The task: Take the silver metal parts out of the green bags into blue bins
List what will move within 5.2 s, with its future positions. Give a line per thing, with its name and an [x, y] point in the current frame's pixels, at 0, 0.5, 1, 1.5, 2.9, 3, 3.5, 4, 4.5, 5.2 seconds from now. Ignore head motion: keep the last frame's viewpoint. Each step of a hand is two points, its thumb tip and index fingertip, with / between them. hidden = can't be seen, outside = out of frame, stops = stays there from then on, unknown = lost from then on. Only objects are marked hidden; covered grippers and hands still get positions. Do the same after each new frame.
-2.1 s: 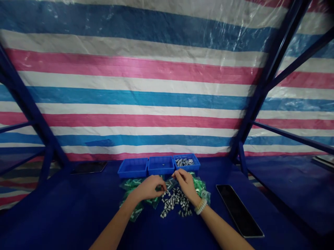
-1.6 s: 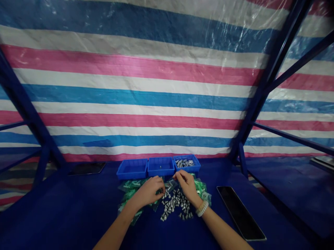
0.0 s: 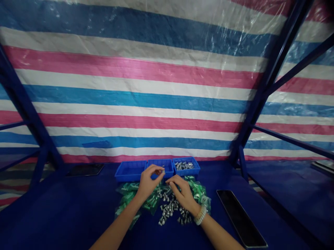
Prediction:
small silver metal part: hidden [160, 195] [161, 178] [166, 182] [164, 167] [165, 161] hidden hidden hidden hidden
small silver metal part: hidden hidden hidden hidden hidden hidden hidden [165, 194] [164, 181] [168, 182]
left hand: [164, 171]/[165, 170] [159, 196]/[162, 194] [161, 178]/[163, 177] [167, 184]/[165, 180] [163, 167]/[166, 165] [164, 161]/[166, 156] [162, 195]/[166, 194] [160, 196]/[166, 195] [163, 182]/[163, 181] [169, 185]/[168, 183]
right hand: [171, 182]/[166, 185] [173, 179]/[169, 181] [174, 179]/[169, 181] [171, 184]/[165, 182] [173, 177]/[169, 183] [175, 174]/[171, 179] [179, 172]/[174, 177] [178, 173]/[174, 177] [169, 185]/[166, 180] [170, 182]/[169, 190]

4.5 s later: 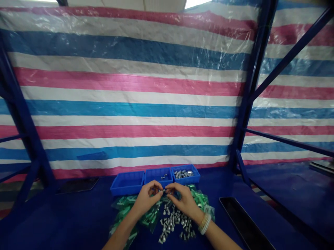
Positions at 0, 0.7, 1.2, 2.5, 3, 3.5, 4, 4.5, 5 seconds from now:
left hand: [162, 192]/[162, 191] [168, 194]/[168, 193] [161, 185]/[166, 181] [168, 194]/[165, 189] [168, 194]/[167, 190] [163, 193]/[168, 191] [163, 196]/[167, 195] [166, 193]/[166, 187] [168, 195]/[167, 192]
right hand: [168, 194]/[165, 189] [169, 191]/[169, 200] [173, 186]/[169, 190] [171, 192]/[168, 194] [170, 191]/[168, 196] [173, 187]/[168, 190] [173, 188]/[169, 190] [171, 193]/[167, 191] [171, 192]/[170, 195]

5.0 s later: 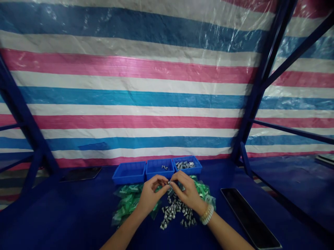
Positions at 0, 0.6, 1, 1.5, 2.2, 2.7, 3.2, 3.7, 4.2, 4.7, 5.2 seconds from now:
small silver metal part: hidden hidden hidden [165, 179] [169, 185] [164, 163] hidden hidden hidden hidden hidden
left hand: [169, 185]/[167, 183] [163, 169]/[167, 165] [168, 199]/[171, 199] [166, 182]/[167, 180] [171, 188]/[166, 182] [164, 166]/[165, 159] [170, 202]/[173, 201] [167, 181]/[168, 180] [169, 185]/[168, 178] [166, 184]/[165, 181] [166, 181]/[170, 179]
right hand: [172, 183]/[171, 186] [174, 180]/[168, 182] [175, 180]/[170, 181] [175, 181]/[169, 179] [172, 184]/[170, 186] [175, 186]/[168, 185] [179, 179]/[173, 179] [176, 181]/[170, 180] [172, 183]/[169, 184] [170, 183]/[165, 185] [180, 175]/[174, 172]

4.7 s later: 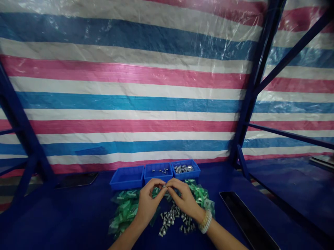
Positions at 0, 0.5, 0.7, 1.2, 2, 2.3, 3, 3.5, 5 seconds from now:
small silver metal part: hidden hidden hidden [165, 193] [166, 189] [162, 181] hidden hidden hidden
left hand: [165, 189]/[164, 185] [164, 186]/[169, 184] [162, 218]/[165, 214] [166, 195]/[164, 193] [166, 192]/[165, 190] [163, 181]/[163, 180] [166, 200]/[168, 203] [165, 185]/[164, 181] [166, 213]/[170, 211]
right hand: [169, 188]/[163, 190] [178, 179]/[172, 176] [177, 181]/[170, 178] [170, 189]/[164, 183] [168, 187]/[167, 193] [172, 186]/[165, 186] [177, 181]/[171, 180] [170, 189]/[166, 184] [179, 178]/[173, 177]

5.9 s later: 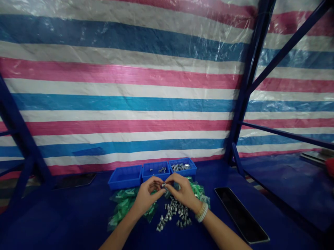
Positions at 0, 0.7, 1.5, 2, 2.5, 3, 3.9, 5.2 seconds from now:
small silver metal part: [163, 185] [160, 171] hidden hidden hidden hidden hidden hidden
small silver metal part: hidden hidden [166, 207] [162, 184] [163, 185] [160, 170] hidden hidden
small silver metal part: hidden hidden hidden hidden hidden hidden [162, 217] [162, 190]
left hand: [165, 190]/[162, 185] [159, 172]/[160, 169] [166, 210]/[167, 207] [161, 186]/[158, 184] [164, 189]/[161, 184] [160, 172]/[160, 169] [156, 219]/[166, 219] [165, 193]/[160, 188]
right hand: [166, 184]/[165, 185] [169, 178]/[164, 181] [175, 174]/[170, 179] [166, 186]/[162, 181] [165, 185]/[164, 187] [171, 175]/[166, 179] [174, 173]/[170, 178] [165, 188]/[163, 189]

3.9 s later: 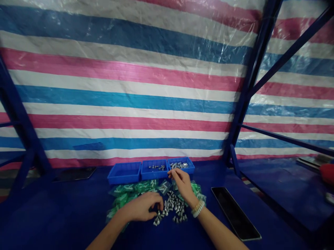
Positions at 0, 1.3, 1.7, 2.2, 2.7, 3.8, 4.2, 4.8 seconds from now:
small silver metal part: [159, 212] [160, 186] [159, 182] hidden hidden hidden hidden hidden
small silver metal part: hidden hidden hidden hidden hidden [159, 184] [160, 186] [158, 166]
left hand: [153, 214]/[162, 214] [162, 190]/[158, 185] [160, 184]/[160, 182] [162, 200]/[161, 196] [164, 216]/[163, 213] [159, 187]/[159, 181] [161, 188]/[159, 186] [157, 168]/[160, 163]
right hand: [172, 170]/[168, 175] [163, 184]/[161, 185] [162, 187]/[159, 192] [171, 175]/[166, 171] [170, 175]/[166, 175] [163, 184]/[160, 185] [162, 183]/[162, 187] [170, 176]/[165, 180]

